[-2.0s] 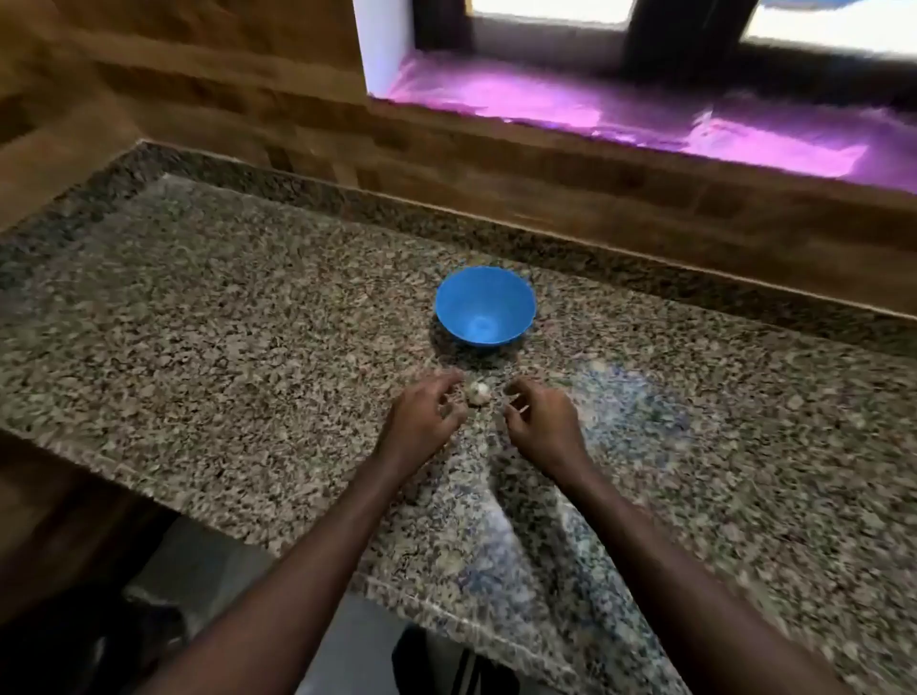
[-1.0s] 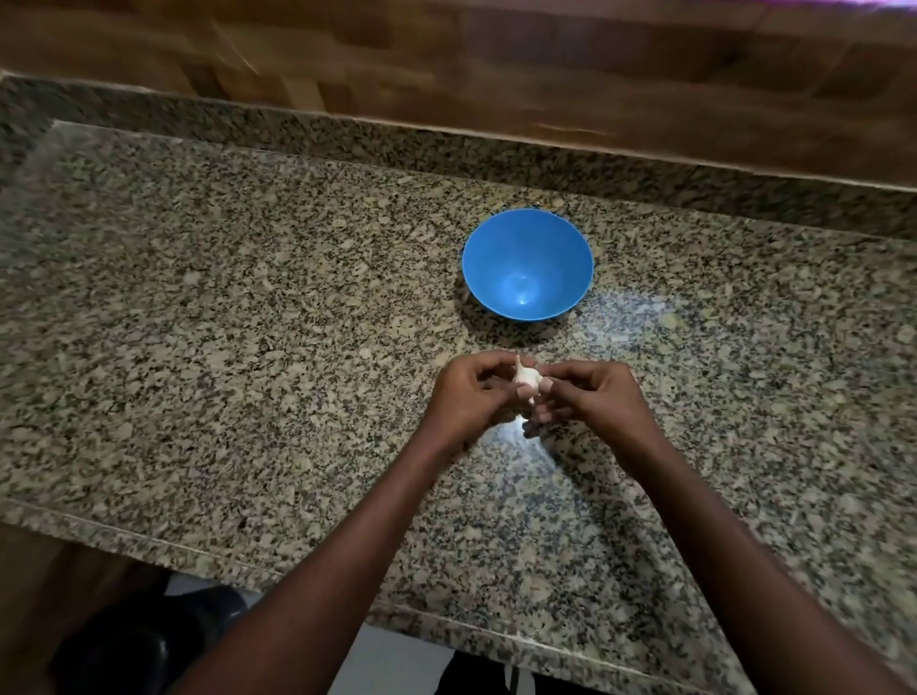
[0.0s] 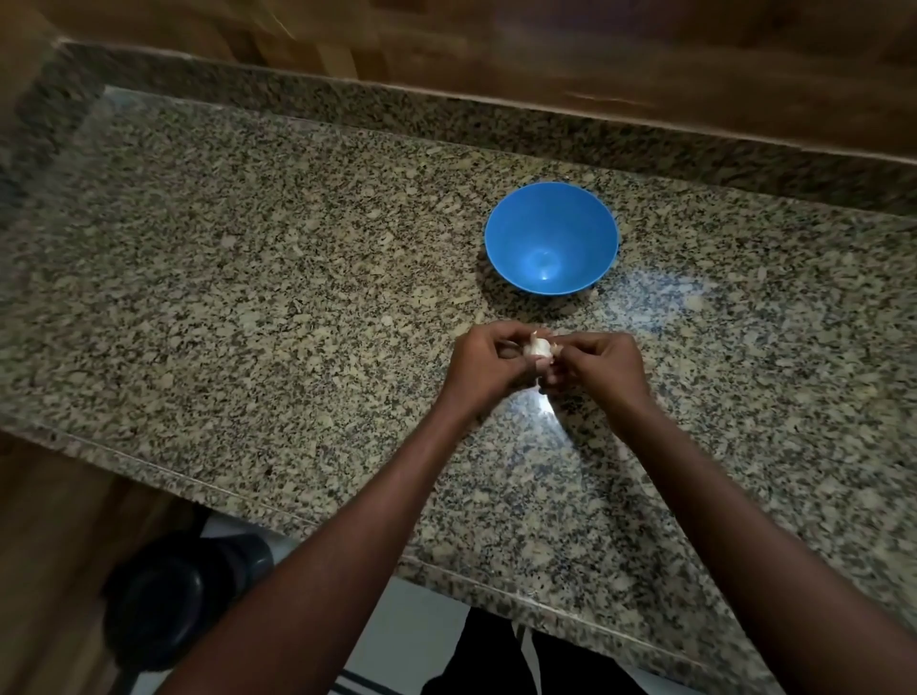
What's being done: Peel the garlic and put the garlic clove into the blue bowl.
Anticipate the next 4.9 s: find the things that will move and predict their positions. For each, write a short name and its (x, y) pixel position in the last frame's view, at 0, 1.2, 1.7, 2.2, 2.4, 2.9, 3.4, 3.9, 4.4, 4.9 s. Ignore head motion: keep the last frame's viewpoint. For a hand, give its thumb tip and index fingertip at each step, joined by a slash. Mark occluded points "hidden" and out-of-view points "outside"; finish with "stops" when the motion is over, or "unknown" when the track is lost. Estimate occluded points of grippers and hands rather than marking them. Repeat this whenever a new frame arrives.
white garlic bulb: (540, 348) (516, 346) (518, 340) (477, 312) (482, 326) stops
small garlic clove: hidden hidden (538, 338) (591, 364) (613, 375) (625, 394) hidden hidden hidden hidden
left hand: (538, 369)/(538, 340) (525, 363)/(520, 340) (530, 352)/(520, 333) (507, 336)/(515, 312) (557, 354)/(568, 336) (619, 399)/(623, 392) (579, 400)/(584, 365) (578, 404)/(583, 365) (599, 422)/(583, 364) (602, 424)/(586, 363)
right hand: (557, 353)/(547, 346) (532, 342)/(533, 351) (547, 338)/(542, 348) (593, 361)/(593, 365) (612, 374)/(610, 377) (629, 395)/(630, 396) (641, 415)/(643, 417) (642, 400)/(637, 405) (645, 414)/(646, 415) (637, 404)/(637, 402)

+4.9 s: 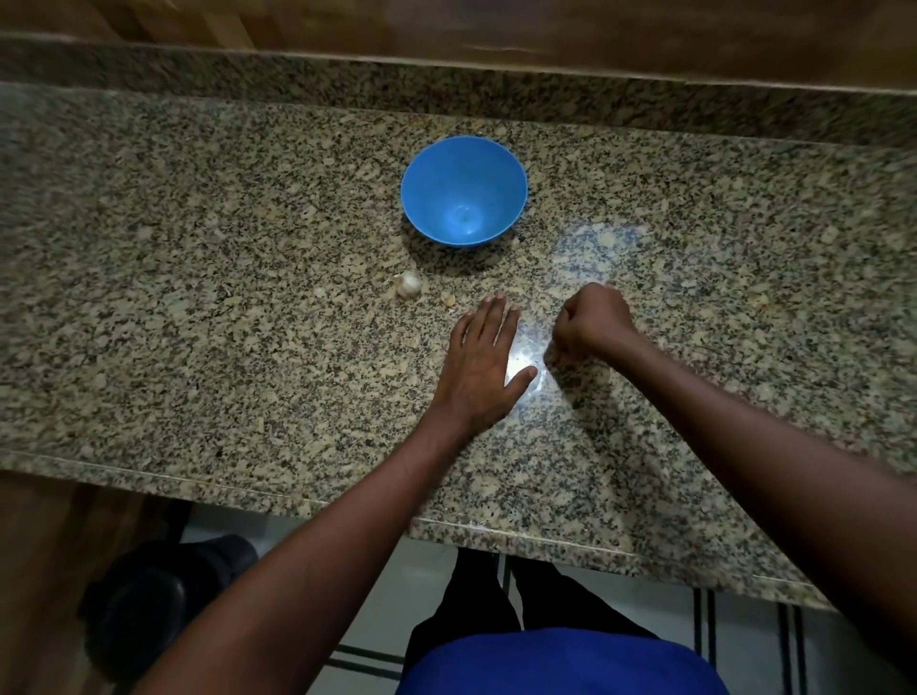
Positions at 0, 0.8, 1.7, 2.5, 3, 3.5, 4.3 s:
left hand: (532, 361)/(513, 308) (543, 331)/(541, 327) (544, 332)/(545, 328) (567, 331)/(560, 320) (569, 332)/(559, 324) (571, 342)/(562, 331) (545, 344)/(548, 335)

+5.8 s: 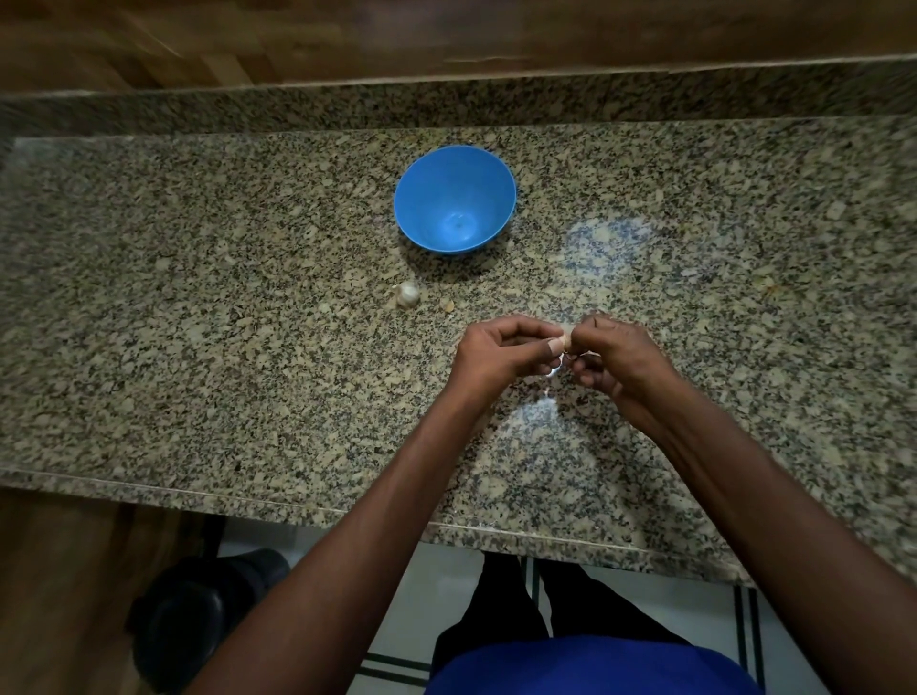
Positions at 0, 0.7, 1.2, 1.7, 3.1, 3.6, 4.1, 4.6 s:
small garlic clove: (565, 341) (555, 339) (559, 342) (556, 350) (573, 356) (568, 353) (575, 351) (567, 365)
left hand: (555, 352)/(554, 340) (546, 348)/(542, 340) (549, 349)/(547, 342) (543, 354)/(545, 349) (561, 359)/(568, 351) (557, 354)/(563, 344) (568, 354)/(568, 344) (561, 370)/(560, 357)
right hand: (567, 349)/(576, 345) (564, 352)/(570, 363) (568, 347)/(570, 353) (564, 358)/(567, 358) (581, 357)/(576, 368) (575, 358)/(575, 362) (574, 355)/(582, 357) (572, 371)/(571, 375)

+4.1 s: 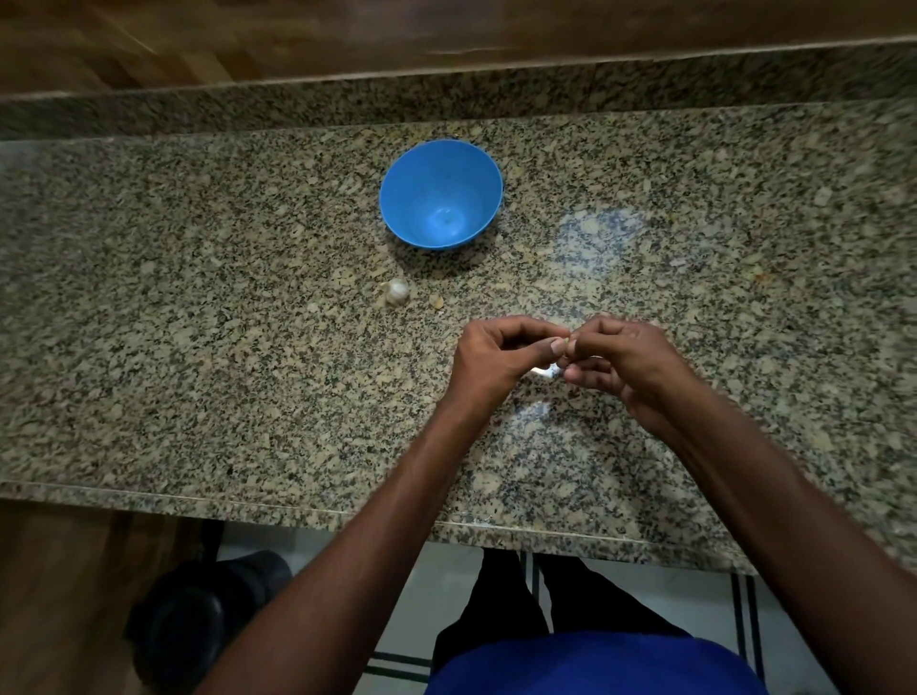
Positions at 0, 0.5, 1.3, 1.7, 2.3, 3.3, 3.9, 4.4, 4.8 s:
small garlic clove: (565, 344) (557, 358) (558, 357) (558, 359) (548, 353) (551, 350) (551, 353) (552, 331) (553, 315)
left hand: (558, 347)/(557, 338) (551, 363)/(550, 351) (556, 360)/(552, 348) (553, 360)/(559, 347) (539, 357)/(538, 349) (543, 359)/(546, 342) (541, 350)/(545, 348) (498, 313)/(508, 306) (557, 384)/(543, 340)
right hand: (563, 348)/(572, 350) (563, 364)/(561, 369) (558, 358)/(566, 360) (562, 359)/(566, 361) (560, 366)/(556, 370) (553, 361)/(552, 367) (556, 364)/(558, 371) (561, 365)/(554, 362) (562, 369)/(571, 373)

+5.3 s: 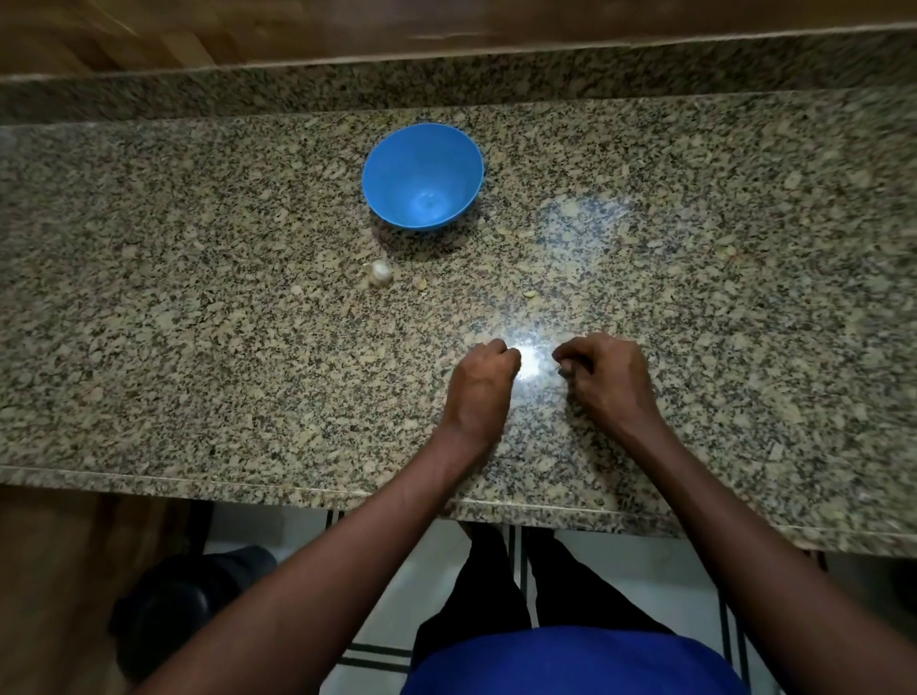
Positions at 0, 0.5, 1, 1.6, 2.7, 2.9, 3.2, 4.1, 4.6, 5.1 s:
small garlic clove: (530, 294) (530, 294) hidden hidden hidden hidden hidden hidden (533, 302) (417, 193)
papery garlic skin: (537, 362) (534, 369) (263, 436) outside (102, 662) (132, 646) hidden hidden hidden hidden
left hand: (496, 370)/(505, 380) (522, 374)/(529, 370) (271, 434)/(245, 435) outside (110, 670)/(103, 671) (132, 655)/(138, 646) (78, 662)/(77, 655) (310, 366)/(330, 363) (467, 323)/(461, 295) (418, 336)/(421, 316)
right hand: (568, 362)/(558, 351) (571, 362)/(564, 370) (315, 417)/(313, 410) outside (120, 631)/(135, 619) (149, 619)/(154, 611) (98, 635)/(89, 642) (368, 371)/(350, 381) (534, 298)/(530, 285) (419, 185)/(417, 186)

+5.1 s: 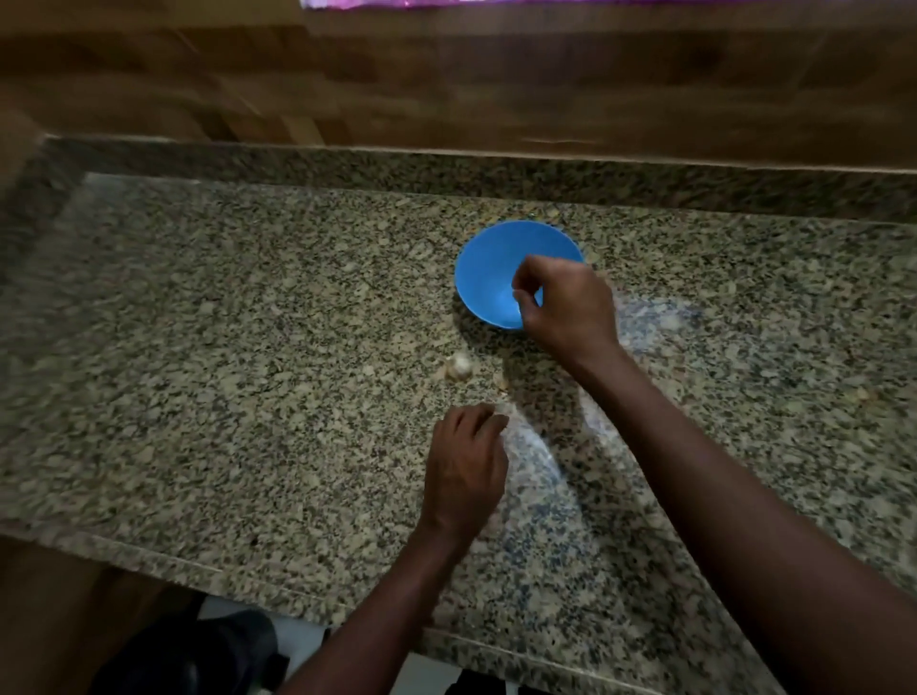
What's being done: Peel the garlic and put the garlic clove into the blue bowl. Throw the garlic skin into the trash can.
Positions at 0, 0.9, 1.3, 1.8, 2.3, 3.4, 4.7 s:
small garlic clove: (500, 381) (577, 424) (603, 431) hidden hidden (592, 409) (633, 420)
left hand: (494, 440)/(499, 419) (563, 430)/(574, 389) (555, 418)/(560, 391) (550, 432)/(549, 390) (550, 432)/(547, 390) (584, 418)/(579, 409) (630, 428)/(623, 420)
right hand: (525, 290)/(522, 289) (586, 427)/(584, 439) (614, 432)/(617, 436) (621, 430)/(615, 435) (613, 414)/(610, 433) (599, 418)/(595, 424) (639, 431)/(636, 424)

